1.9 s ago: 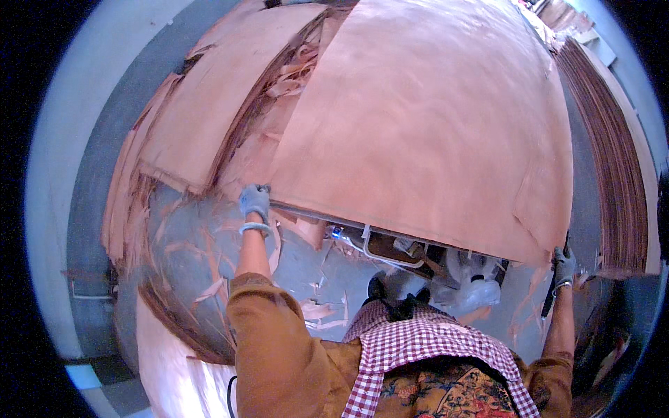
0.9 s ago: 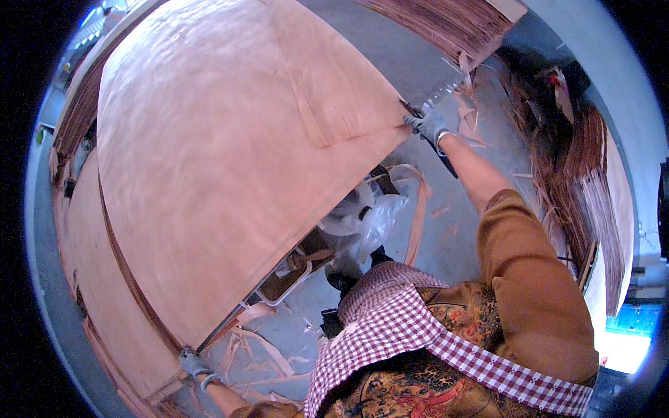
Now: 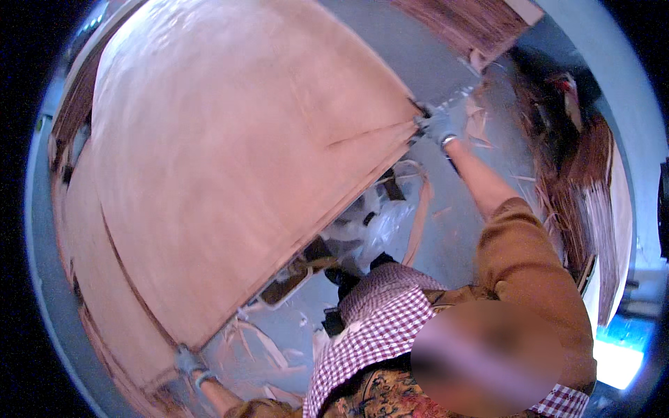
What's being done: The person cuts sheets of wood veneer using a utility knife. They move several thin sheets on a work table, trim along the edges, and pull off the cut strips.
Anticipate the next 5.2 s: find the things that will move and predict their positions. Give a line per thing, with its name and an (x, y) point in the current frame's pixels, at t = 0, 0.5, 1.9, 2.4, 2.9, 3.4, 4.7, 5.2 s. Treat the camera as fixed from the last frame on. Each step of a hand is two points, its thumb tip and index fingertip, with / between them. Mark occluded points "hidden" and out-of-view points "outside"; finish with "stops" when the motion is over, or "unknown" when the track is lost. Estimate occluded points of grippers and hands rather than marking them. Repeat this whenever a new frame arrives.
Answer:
large wood veneer sheet: (235, 136) (242, 158) (236, 78) (258, 23) stops
black utility knife: (421, 109) (439, 111) (456, 105) (478, 124) (448, 149) (506, 210) (469, 75) (415, 72)
long blue and silver rod: (453, 165) (453, 165) (474, 150) (382, 35) (266, 23) stops
left hand: (181, 339)/(185, 338) (188, 333)/(191, 337) (278, 258)/(259, 248) (270, 262)/(251, 251) (272, 257)/(253, 247) (412, 126)/(409, 115) (432, 51)/(423, 42) (401, 29)/(379, 27)
right hand: (419, 118)/(422, 105) (432, 119)/(436, 112) (452, 115)/(450, 107) (473, 125)/(474, 129) (452, 158)/(445, 153) (504, 213)/(507, 217) (473, 78)/(472, 80) (421, 71)/(418, 73)

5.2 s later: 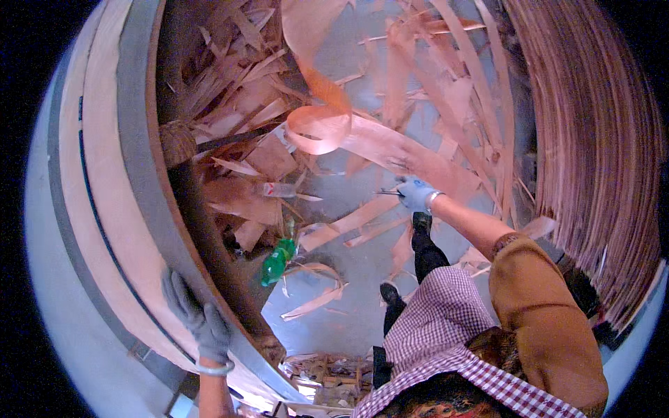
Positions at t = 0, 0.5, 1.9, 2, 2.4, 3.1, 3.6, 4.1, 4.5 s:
black utility knife: (391, 192) (343, 147) hidden hidden outside hidden hidden hidden hidden
left hand: (208, 305)/(174, 278) (217, 326)/(172, 295) (224, 310)/(183, 291) (201, 316)/(160, 296) (224, 361)/(197, 342) (153, 409)/(150, 400) (159, 408)/(157, 401) (86, 379)/(107, 372) outside
right hand: (400, 200)/(396, 195) (346, 145)/(350, 143) unknown

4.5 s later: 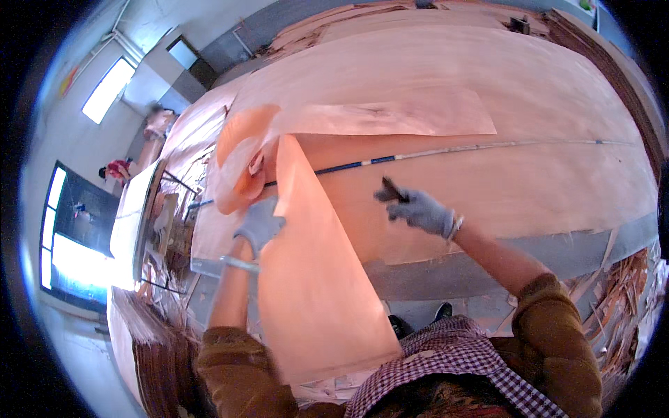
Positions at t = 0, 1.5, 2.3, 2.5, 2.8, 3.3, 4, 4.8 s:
black utility knife: (395, 190) hidden (626, 305) (576, 364) (593, 333) (622, 208) (594, 223) (645, 181)
long knotted veneer strip: (267, 167) (401, 238) (542, 335) (551, 336) (579, 282) (593, 168) (592, 132) (622, 140)
left hand: (281, 217)/(280, 202) (154, 255)/(142, 244) (224, 257)/(209, 251) (261, 249)/(251, 236) (397, 252)/(402, 234) (544, 238)/(554, 200) (541, 207)/(550, 173) (547, 229)/(563, 203)

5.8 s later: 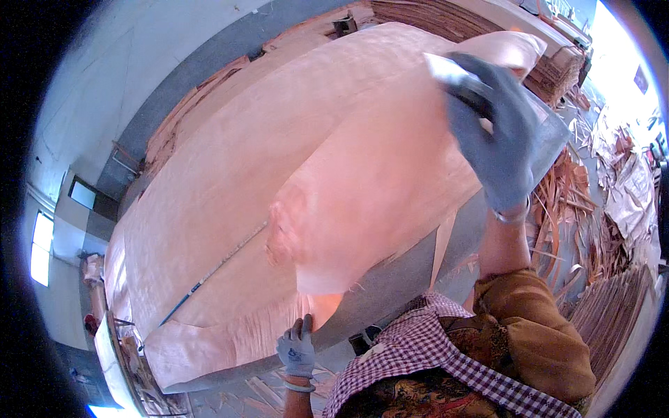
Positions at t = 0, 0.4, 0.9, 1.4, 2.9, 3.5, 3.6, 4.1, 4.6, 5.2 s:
black utility knife: (465, 89) (400, 124) (478, 224) (417, 127) (511, 191) (506, 203) (503, 206) (509, 211) (522, 223) (336, 293)
long knotted veneer strip: (340, 214) (415, 261) (384, 241) (340, 193) (422, 249) (425, 241) (423, 242) (426, 248) (390, 276) (307, 313)
left hand: (305, 336)/(306, 318) (312, 331)/(310, 315) (307, 324)/(304, 306) (296, 320)/(293, 300) (322, 328)/(322, 312) (335, 329)/(321, 308) (332, 330)/(321, 311) (333, 334)/(321, 316) (297, 354)/(291, 339) outside
right hand: (443, 95)/(453, 75) (401, 133)/(400, 130) (475, 208)/(465, 205) (412, 109)/(414, 119) (507, 195)/(511, 185) (498, 209)/(500, 199) (496, 213)/(499, 202) (500, 217)/(502, 207) (511, 224)/(510, 217) (342, 298)/(330, 292)

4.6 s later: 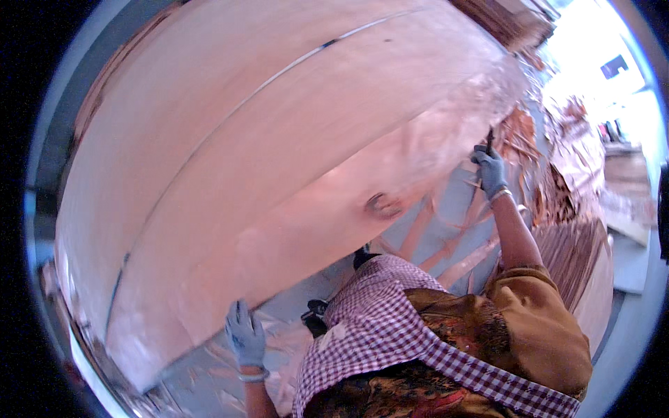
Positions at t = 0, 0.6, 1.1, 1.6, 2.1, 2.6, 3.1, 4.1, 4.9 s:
black utility knife: (488, 152) (284, 237) (295, 225) (336, 203) (341, 209) (324, 255) (411, 206) (208, 256) (366, 204)
long knotted veneer strip: (345, 209) (253, 268) (248, 266) (248, 266) (248, 266) (248, 266) (322, 228) (272, 283) (216, 323)
left hand: (253, 320)/(241, 303) (265, 408)/(258, 403) (222, 358)/(212, 348) (191, 332)/(174, 330) (199, 337)/(180, 332) (189, 342)/(175, 336) (209, 341)/(190, 329) (207, 363)/(197, 356) (200, 386)/(197, 384)
right hand: (476, 151)/(473, 145) (291, 242)/(276, 237) (301, 228)/(287, 222) (343, 212)/(330, 209) (346, 215)/(335, 195) (333, 262)/(322, 247) (405, 216)/(405, 204) (212, 279)/(209, 262) (343, 210)/(338, 188)

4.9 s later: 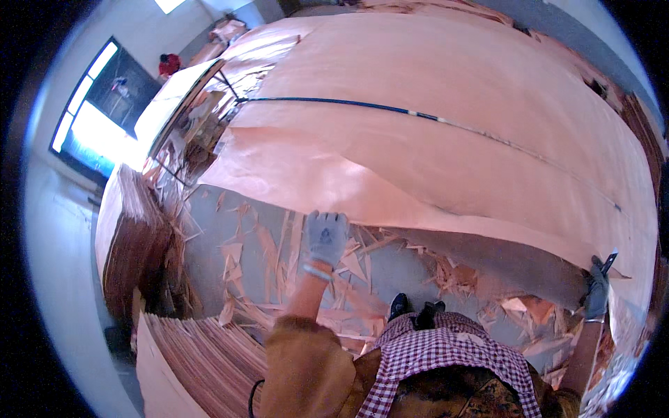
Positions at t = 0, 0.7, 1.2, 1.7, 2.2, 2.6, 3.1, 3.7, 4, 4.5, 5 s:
black utility knife: (602, 274) (375, 3) (459, 222) (601, 288) hidden hidden (650, 285) (556, 228) (556, 297) (631, 234) (581, 249)
long knotted veneer strip: (460, 225) (348, 49) (397, 86) (498, 71) (569, 151) (582, 164) (553, 201) (472, 210) (538, 229) (576, 222) (557, 217)
left hand: (342, 227)/(341, 223) (247, 306)/(243, 305) (416, 163)/(409, 174) (451, 182)/(452, 188) (466, 146)/(450, 138) (472, 129)/(469, 132) (355, 95)/(355, 94) (310, 171)/(315, 163) (368, 159)/(375, 158) (361, 162)/(359, 162) (360, 156)/(352, 150)
right hand: (597, 265)/(596, 256) (374, 27)/(367, 3) (444, 246)/(453, 200) (588, 293)/(599, 274) unknown

